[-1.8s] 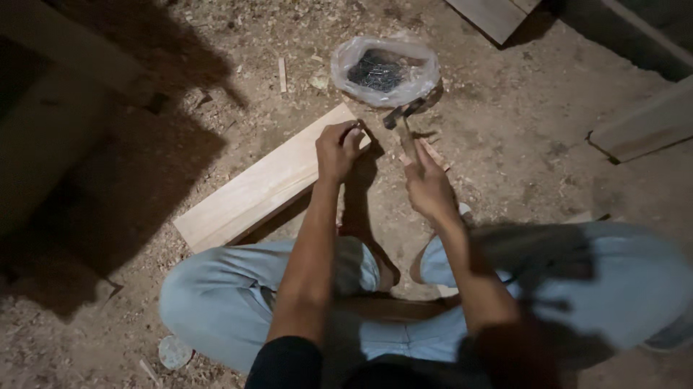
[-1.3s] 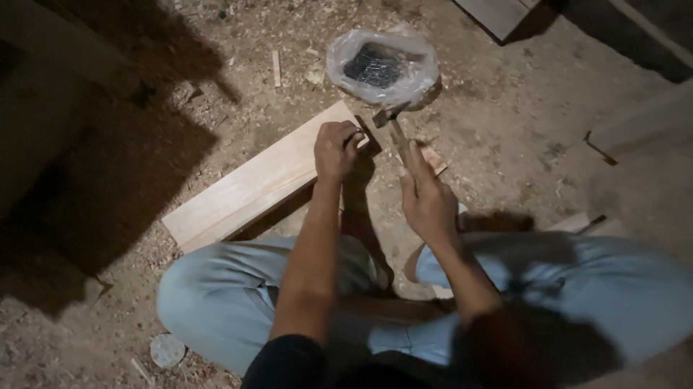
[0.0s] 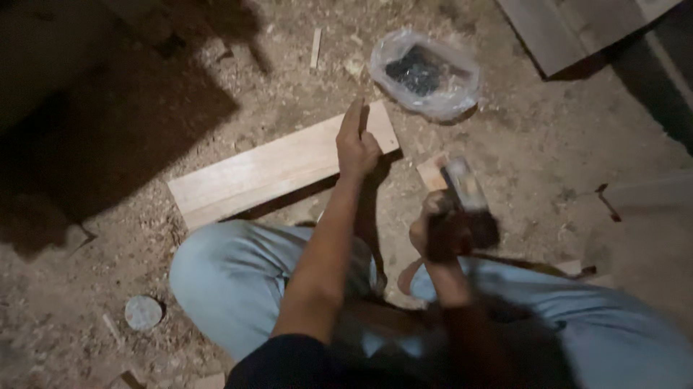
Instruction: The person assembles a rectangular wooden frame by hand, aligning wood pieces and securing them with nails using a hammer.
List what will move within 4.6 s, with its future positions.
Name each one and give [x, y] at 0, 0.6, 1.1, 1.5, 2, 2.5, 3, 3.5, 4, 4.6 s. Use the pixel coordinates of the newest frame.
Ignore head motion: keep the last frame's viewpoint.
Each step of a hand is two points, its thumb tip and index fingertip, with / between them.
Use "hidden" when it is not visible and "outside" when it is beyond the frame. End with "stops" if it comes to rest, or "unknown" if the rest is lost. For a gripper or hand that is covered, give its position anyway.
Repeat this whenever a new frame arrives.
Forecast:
rectangular wooden frame: [285, 168] [287, 164] [290, 170] [288, 179] [286, 165] [283, 157] [321, 151] [328, 131] stops
hammer with wooden handle: [457, 200] [414, 155] [439, 153] [452, 150] [451, 156] [443, 152] [454, 150] [463, 144] [471, 146] [453, 141]
left hand: [358, 135]/[359, 102] [362, 137]/[362, 102] [350, 171]/[348, 133] [296, 160]/[307, 136] [298, 143]/[299, 127] [315, 178]/[304, 160] [353, 102]/[344, 93] [405, 76]/[401, 75] [410, 50]/[405, 50] [430, 58]/[429, 55]
right hand: [407, 189]/[420, 157] [410, 186]/[419, 154] [429, 178]/[448, 155] [432, 167]/[452, 152] [434, 170]/[449, 150] [426, 168]/[439, 148] [433, 169]/[453, 150] [441, 170]/[463, 153] [449, 168]/[470, 153] [433, 165]/[454, 148]

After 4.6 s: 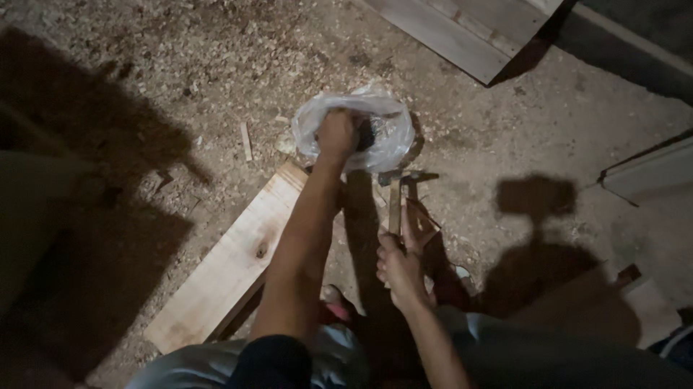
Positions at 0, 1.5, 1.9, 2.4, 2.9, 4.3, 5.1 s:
rectangular wooden frame: [240, 263] [220, 285] [214, 284] [228, 284] [226, 290] [256, 262] [253, 260]
hammer with wooden handle: [395, 203] [298, 180] [318, 158] [325, 193] [314, 190] [400, 191] [396, 194]
left hand: [359, 119]/[359, 116] [297, 178]/[276, 158] [281, 189]/[255, 168] [275, 191]/[259, 175] [274, 188]/[257, 171] [378, 208]/[384, 184] [332, 186]/[330, 183]
right hand: [380, 236]/[402, 207] [320, 211]/[309, 180] [334, 204]/[327, 179] [324, 208]/[303, 188] [334, 219]/[328, 189] [384, 225]/[388, 228] [384, 228]/[388, 232]

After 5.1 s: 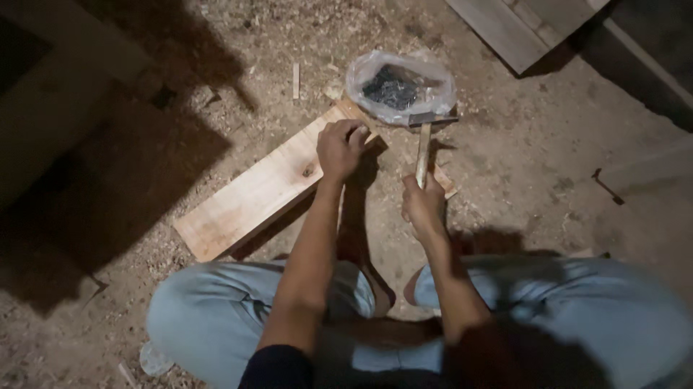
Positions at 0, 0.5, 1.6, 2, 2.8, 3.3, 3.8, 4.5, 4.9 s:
rectangular wooden frame: [276, 184] [272, 180] [267, 179] [271, 172] [270, 178] [273, 173] [276, 177] [276, 101] [274, 190]
hammer with wooden handle: [424, 146] [407, 134] [386, 142] [391, 140] [377, 135] [382, 136] [402, 141] [441, 133] [439, 130]
left hand: [364, 129]/[361, 127] [365, 130]/[363, 125] [329, 132]/[321, 105] [330, 131]/[322, 106] [329, 131]/[324, 103] [329, 132]/[325, 103] [347, 147]/[328, 105] [276, 125]/[222, 97] [247, 173]/[259, 178]
right hand: [405, 177]/[408, 181] [406, 167]/[416, 146] [394, 177]/[408, 147] [396, 174]/[404, 150] [385, 170]/[392, 138] [386, 172]/[393, 139] [393, 159]/[411, 136] [424, 151]/[441, 134] [422, 151]/[436, 133]

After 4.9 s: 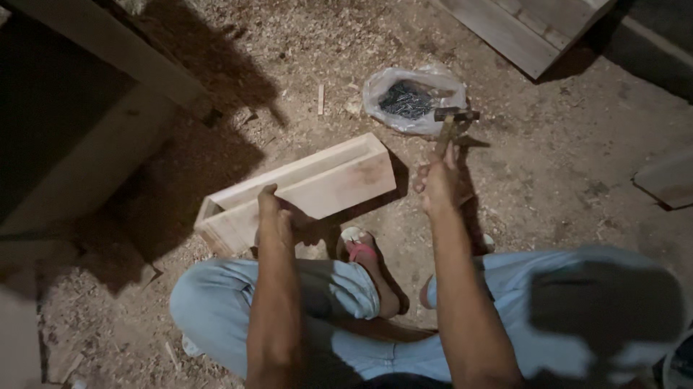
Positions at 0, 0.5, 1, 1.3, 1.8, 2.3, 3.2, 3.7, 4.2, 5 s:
rectangular wooden frame: [297, 194] [287, 180] [283, 173] [283, 173] [283, 173] [283, 173] [277, 178] [273, 178] stops
hammer with wooden handle: [446, 134] [424, 137] [465, 137] [473, 129] [465, 128] [453, 128] [375, 120] [357, 111] [429, 74] [400, 76]
left hand: [274, 180]/[286, 185] [257, 190]/[274, 191] [402, 140]/[401, 138] [406, 95]/[404, 87] [410, 81]/[410, 84] [347, 103]/[347, 109] [347, 117]/[346, 115] [350, 117]/[346, 115] [318, 117]/[316, 100] [315, 118]/[313, 99]
right hand: [429, 154]/[445, 137] [412, 161]/[429, 138] [444, 155]/[463, 142] [450, 150]/[473, 139] [444, 151]/[466, 137] [434, 153]/[456, 133] [379, 154]/[392, 126] [367, 142]/[367, 110] [385, 124]/[397, 97] [392, 142]/[401, 111]

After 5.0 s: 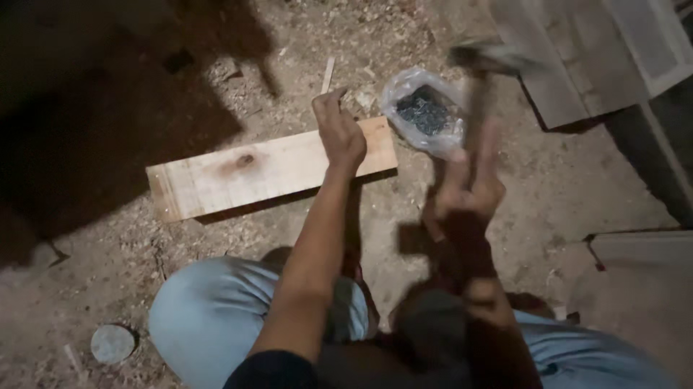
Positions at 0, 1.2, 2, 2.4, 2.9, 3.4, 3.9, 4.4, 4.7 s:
rectangular wooden frame: [272, 171] [283, 165] [293, 161] [296, 160] [293, 160] stops
hammer with wooden handle: [476, 103] [448, 189] [457, 183] [449, 168] [442, 168] [504, 199] [481, 230] [426, 175] [417, 170]
left hand: [345, 111]/[348, 87] [346, 109]/[352, 98] [397, 148]/[398, 138] [400, 153]/[403, 145] [399, 153]/[397, 130] [376, 163]/[364, 116] [367, 150]/[362, 117] stops
right hand: [442, 172]/[463, 141] [439, 215]/[452, 187] [450, 217]/[465, 191] [443, 207]/[462, 179] [437, 202]/[456, 177] [450, 215]/[477, 190] [426, 211]/[446, 181] [418, 212]/[434, 179] [419, 203]/[433, 174]

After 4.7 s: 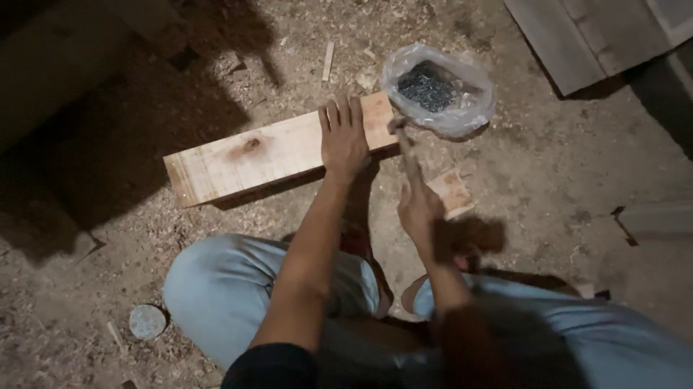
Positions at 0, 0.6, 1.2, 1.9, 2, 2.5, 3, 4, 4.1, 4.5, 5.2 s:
rectangular wooden frame: [280, 151] [284, 158] [286, 152] [270, 197] [266, 193] [267, 201] [266, 203] [262, 198] [261, 205] [270, 195] [257, 203]
hammer with wooden handle: [407, 151] [425, 160] [408, 144] [441, 148] [435, 148] [404, 154] [430, 109] [367, 138] [367, 146] [372, 142] [364, 142]
left hand: [360, 134]/[351, 99] [365, 144]/[351, 100] [362, 156]/[356, 103] [290, 174]/[297, 155] [285, 175]/[291, 160] [293, 183]/[292, 167] [315, 163]/[301, 149] [310, 164]/[292, 149] [309, 164]/[292, 152] [309, 162]/[294, 152] [307, 159]/[294, 152]
right hand: [412, 185]/[424, 154] [414, 182]/[431, 152] [407, 186]/[417, 153] [423, 179]/[442, 147] [419, 179]/[436, 149] [407, 172]/[400, 163] [435, 129]/[421, 129] [381, 166]/[379, 150] [381, 160]/[379, 142] [381, 155]/[379, 139] [383, 173]/[379, 152]

